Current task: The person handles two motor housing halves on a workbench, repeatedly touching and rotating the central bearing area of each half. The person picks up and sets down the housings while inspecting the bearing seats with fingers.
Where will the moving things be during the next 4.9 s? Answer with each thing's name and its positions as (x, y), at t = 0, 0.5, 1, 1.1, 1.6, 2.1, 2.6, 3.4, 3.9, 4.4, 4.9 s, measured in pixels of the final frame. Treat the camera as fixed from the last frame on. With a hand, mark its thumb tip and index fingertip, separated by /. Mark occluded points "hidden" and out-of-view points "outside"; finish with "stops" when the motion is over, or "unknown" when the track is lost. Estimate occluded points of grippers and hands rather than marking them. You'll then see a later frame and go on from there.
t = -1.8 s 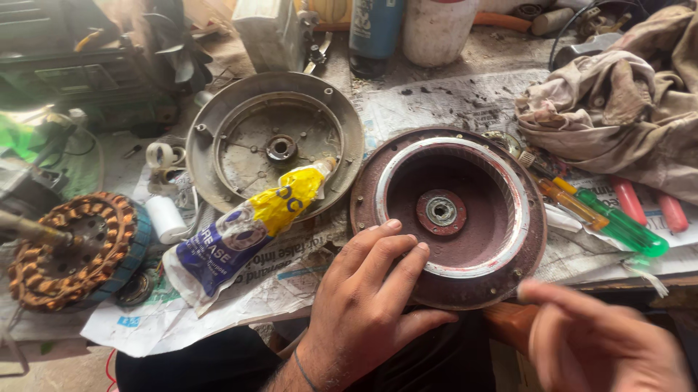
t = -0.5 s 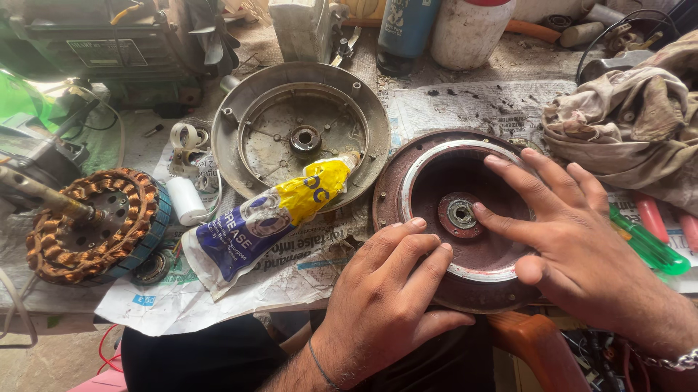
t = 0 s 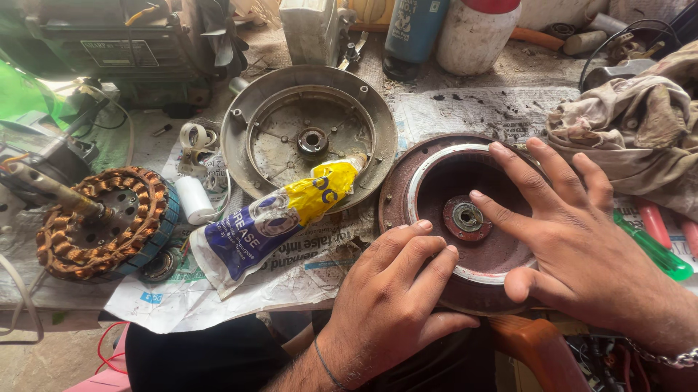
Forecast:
right hand: (502, 291)/(483, 200) (507, 307)/(487, 206) (506, 316)/(490, 208) (507, 319)/(488, 212) (495, 324)/(499, 213) (486, 330)/(492, 213) (485, 310)/(495, 205) (491, 293)/(478, 189) (495, 292)/(476, 196) (515, 303)/(500, 210) (498, 296)/(487, 194)

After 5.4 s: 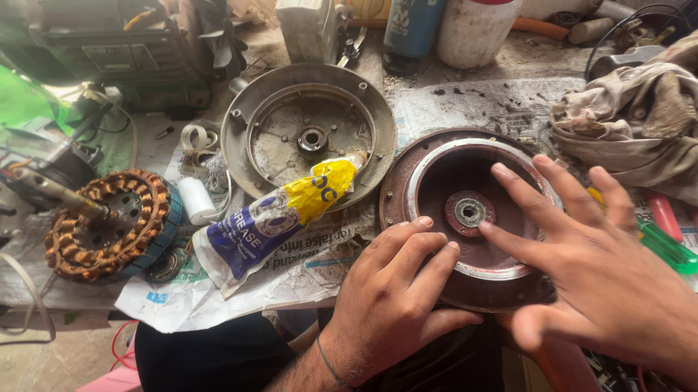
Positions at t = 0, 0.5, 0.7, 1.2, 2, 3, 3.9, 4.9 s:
maroon and white motor housing half: (478, 220) (471, 219) (471, 219) (472, 219) (487, 219) (475, 220) (501, 218) (506, 221)
dirty beige rag: (635, 120) (635, 120) (635, 120) (635, 120) (635, 120) (635, 120) (635, 120) outside
left hand: (469, 323)/(451, 247) (463, 322)/(447, 246) (463, 323)/(447, 248) (464, 322)/(449, 246) (475, 324)/(458, 247) (468, 325)/(451, 249) (491, 315)/(472, 246) (486, 325)/(478, 250)
right hand: (510, 341)/(490, 222) (505, 327)/(476, 223) (505, 321)/(474, 218) (501, 329)/(465, 216) (657, 213)/(561, 188) (520, 281)/(485, 204) outside/(625, 192) (688, 121)/outside

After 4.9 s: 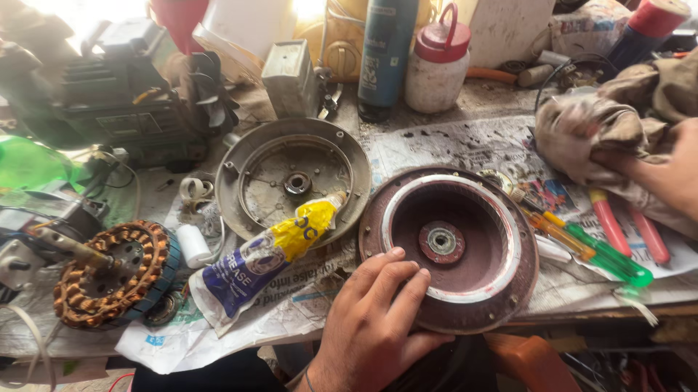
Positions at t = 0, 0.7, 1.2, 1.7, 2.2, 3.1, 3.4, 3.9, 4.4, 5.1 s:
maroon and white motor housing half: (448, 248) (490, 249) (527, 213) (485, 191) (481, 189) (473, 188) (482, 190) (489, 198) (477, 199) (493, 193)
dirty beige rag: (616, 136) (649, 129) (653, 133) (635, 137) (628, 143) (638, 152) stops
left hand: (441, 341)/(426, 275) (524, 326)/(502, 248) (565, 118)/(487, 161) (529, 101)/(459, 130) (521, 108)/(449, 126) (513, 106)/(443, 120) (526, 115)/(454, 124) (549, 136)/(468, 143) (532, 145)/(456, 150) (548, 123)/(469, 130)
right hand: (608, 153)/(625, 141) (624, 163)/(642, 151) (633, 166)/(647, 152) (633, 170)/(643, 153) (621, 158)/(629, 135) (510, 239)/(481, 204) (524, 225)/(485, 208) (519, 246)/(495, 219) (517, 290)/(504, 244) (512, 252)/(493, 218)

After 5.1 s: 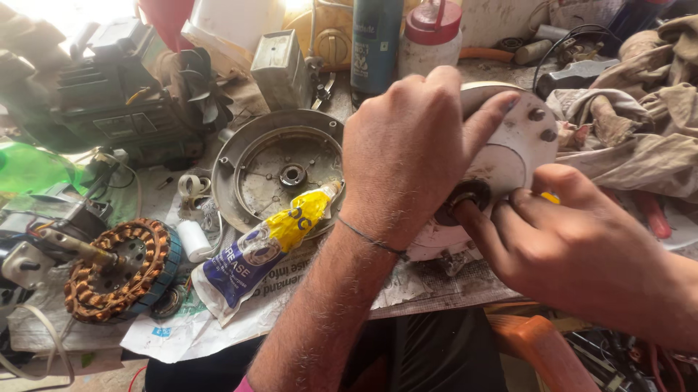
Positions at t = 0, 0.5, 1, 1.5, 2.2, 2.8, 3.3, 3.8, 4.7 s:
maroon and white motor housing half: (472, 174) (474, 189) (450, 242) (432, 238) (420, 239) (424, 243) (432, 225) (424, 229) (424, 232)
left hand: (519, 99)/(444, 111) (504, 196)/(456, 122) (459, 287)/(472, 264) (438, 290)/(452, 285) (431, 294)/(443, 286) (456, 325)/(426, 268) (436, 315)/(417, 244) (415, 327)/(396, 259) (416, 329)/(396, 258)
right hand: (495, 232)/(475, 199) (617, 320)/(592, 225) (579, 317)/(592, 218) (456, 330)/(433, 235) (434, 326)/(422, 227) (475, 340)/(435, 212) (488, 311)/(437, 205) (448, 313)/(427, 208) (450, 307)/(437, 224)

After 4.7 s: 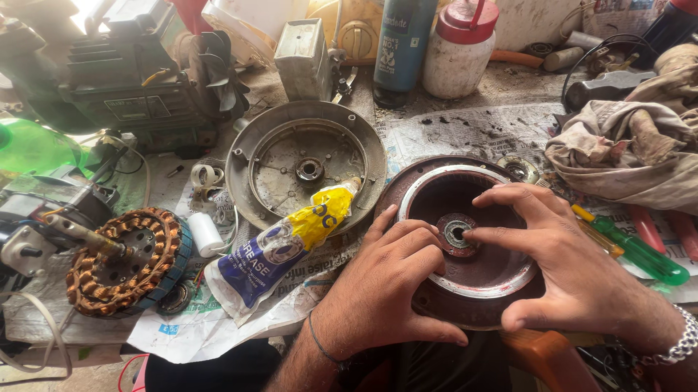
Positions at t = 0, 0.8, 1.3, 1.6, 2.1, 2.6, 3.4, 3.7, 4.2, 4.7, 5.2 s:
grey metal motor housing half: (306, 170) (306, 170) (306, 170) (312, 167) (477, 218) (493, 242) (480, 237) stops
yellow and blue grease tube: (279, 246) (279, 246) (263, 210) (213, 199) (212, 258) (227, 248) stops
left hand: (462, 349)/(440, 270) (392, 270)/(349, 193) (275, 215)/(237, 179) (230, 192)/(115, 162) (289, 190)/(220, 155) (412, 205)/(407, 187) (408, 245)/(374, 170) (396, 233)/(380, 176) (392, 235)/(381, 180) stops
right hand: (504, 329)/(479, 235) (654, 161)/(497, 179) (380, 155)/(392, 69) (380, 138)/(393, 36) (576, 179)/(591, 114) (581, 229)/(590, 139) (580, 251)/(520, 186) (560, 295)/(498, 219) (554, 298)/(489, 224) (613, 300)/(493, 230) (543, 303)/(483, 216)

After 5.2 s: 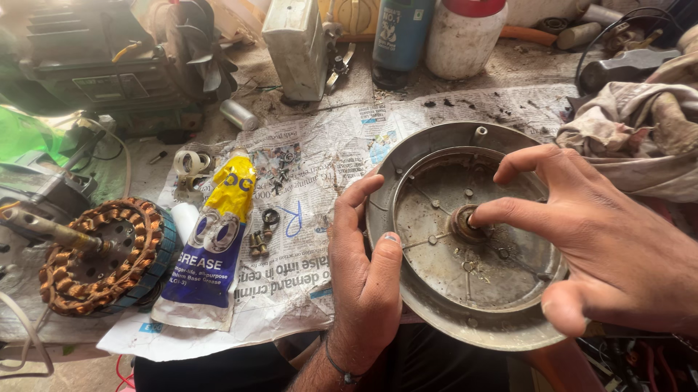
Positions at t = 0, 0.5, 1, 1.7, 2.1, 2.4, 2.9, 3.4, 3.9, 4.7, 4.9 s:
grey metal motor housing half: (486, 235) (478, 236) (482, 234) (492, 239) (476, 238) (477, 236) (479, 243) (480, 242) (474, 253) (468, 252) (477, 251)
left hand: (390, 242)/(378, 177) (386, 241)/(372, 179) (391, 242)/(376, 179) (391, 246)/(377, 181) (388, 244)/(372, 179) (390, 244)/(374, 181) (388, 248)/(373, 182) (388, 248)/(372, 182) (384, 255)/(371, 189) stops
right hand: (568, 321)/(494, 212) (626, 352)/(505, 221) (609, 386)/(500, 230) (662, 376)/(516, 224) (565, 387)/(492, 225) outside/(497, 230) (564, 369)/(500, 223) (545, 361)/(490, 223) (577, 386)/(487, 236) outside/(493, 231) outside/(478, 233)

